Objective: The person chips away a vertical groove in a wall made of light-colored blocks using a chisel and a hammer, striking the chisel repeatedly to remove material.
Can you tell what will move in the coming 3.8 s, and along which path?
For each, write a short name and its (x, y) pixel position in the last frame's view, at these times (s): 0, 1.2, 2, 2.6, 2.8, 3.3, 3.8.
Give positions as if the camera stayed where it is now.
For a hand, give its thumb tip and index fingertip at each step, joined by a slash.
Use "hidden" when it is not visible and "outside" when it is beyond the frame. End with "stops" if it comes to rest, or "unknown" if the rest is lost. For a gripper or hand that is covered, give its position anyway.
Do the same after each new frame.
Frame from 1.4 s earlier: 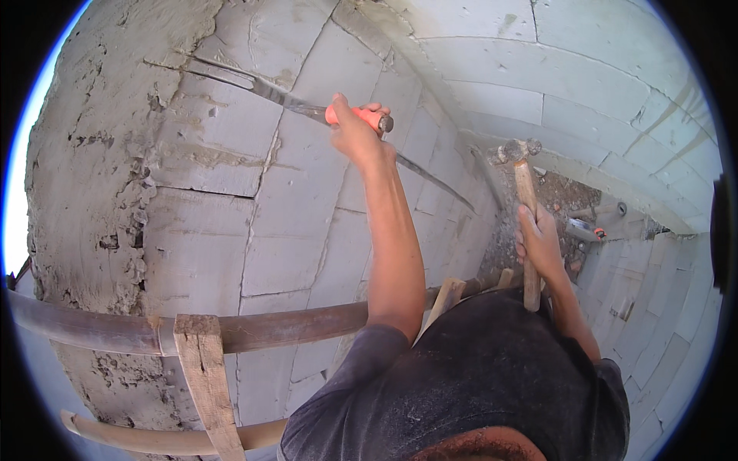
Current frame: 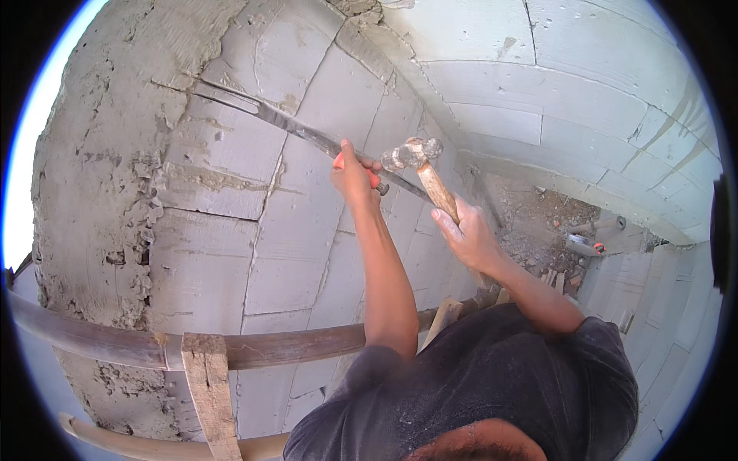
chisel with orange grip: (349, 165) (286, 57) (274, 62) (291, 50) (327, 101) (442, 207) (494, 254)
wooden-handled hammer: (441, 198) (537, 10) (368, 34) (383, 2) (493, 89) (571, 288) hidden
left hand: (346, 142)/(358, 153) (261, 64)/(279, 42) (258, 73)/(269, 43) (267, 61)/(283, 35) (320, 95)/(336, 90) (456, 201)/(460, 211) (499, 258)/(494, 269)
right hand: (436, 207)/(447, 210) (486, 26)/(461, 48) (356, 43)/(392, 65) (331, 25)/(371, 42) (479, 102)/(490, 129) (564, 285)/(570, 289) (572, 291)/(577, 296)

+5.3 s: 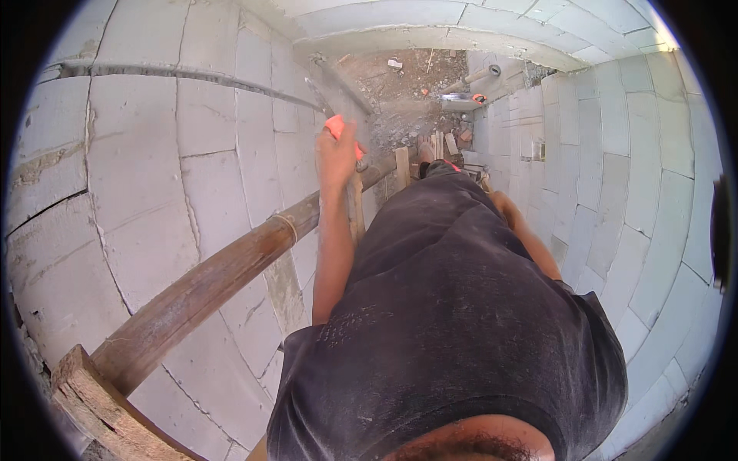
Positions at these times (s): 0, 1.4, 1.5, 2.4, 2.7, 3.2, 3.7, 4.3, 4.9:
chisel with orange grip: (336, 124) (293, 153) stops
wooden-handled hammer: (485, 184) (483, 166) (485, 165) (483, 149) (477, 152) (484, 160) (482, 160) (482, 160) (485, 170)
left hand: (350, 121)/(348, 127) (298, 136)/(301, 146) (298, 138)/(299, 147) (294, 140)/(303, 148) (292, 141)/(304, 150) (287, 144)/(301, 151) stops
right hand: (480, 196)/(486, 201) (469, 151)/(474, 163) (469, 150)/(476, 162) (471, 143)/(475, 157) (470, 152)/(475, 162) (475, 163)/(474, 170) (473, 166)/(471, 171) (473, 162)/(474, 174) (476, 167)/(479, 179)

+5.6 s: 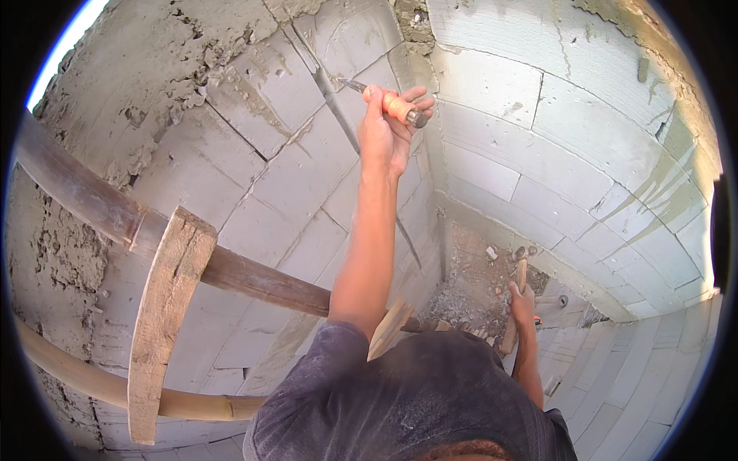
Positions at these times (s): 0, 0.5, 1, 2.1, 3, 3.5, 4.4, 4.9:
chisel with orange grip: (385, 101) (348, 56) (336, 25) (335, 19) (307, 7) (323, 12) (324, 8) (348, 61)
wooden-handled hammer: (519, 288) (519, 228) (589, 82) (518, 14) (531, 87) (500, 15) outside (480, 108)
left hand: (369, 89)/(395, 97) (327, 51)/(351, 45) (312, 26)/(352, 6) (309, 21)/outside (299, 5)/outside (306, 11)/outside (300, 21)/outside (328, 50)/(355, 48)
right hand: (511, 283)/(512, 289) (512, 234)/(510, 237) (576, 93)/(536, 73) (480, 11)/(470, 35) (522, 90)/(512, 116) (488, 18)/(484, 47) outside/(435, 5) (472, 117)/(472, 138)

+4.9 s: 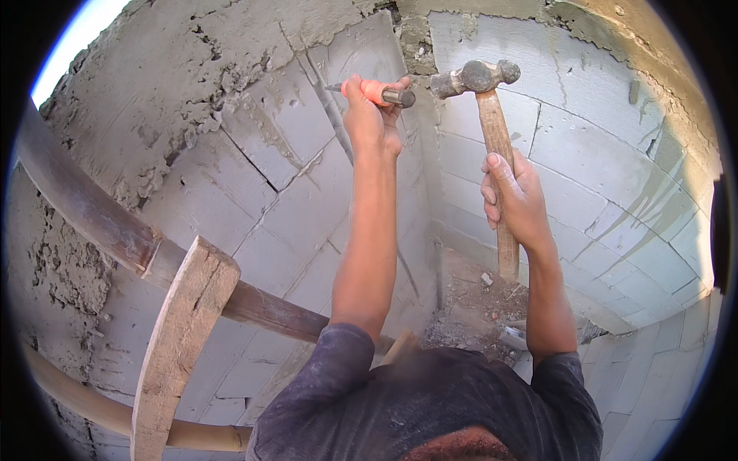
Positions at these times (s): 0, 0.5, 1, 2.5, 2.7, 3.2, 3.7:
chisel with orange grip: (369, 91) (354, 60) (354, 53) (353, 48) (352, 45) stops
wooden-handled hammer: (497, 144) (577, 139) (584, 104) (514, 132) (526, 138) (552, 145) (557, 99)
left hand: (350, 79)/(375, 78) (332, 50)/(367, 49) (329, 47)/(362, 40) (332, 42)/(365, 34) (333, 41)/(366, 36) (328, 33)/(365, 31) (332, 31)/(369, 28)
right hand: (491, 153)/(489, 172) (564, 147)/(537, 146) (525, 101)/(502, 104) (504, 138)/(493, 156) (516, 145)/(503, 162) (541, 157)/(521, 164) (513, 98)/(490, 110)

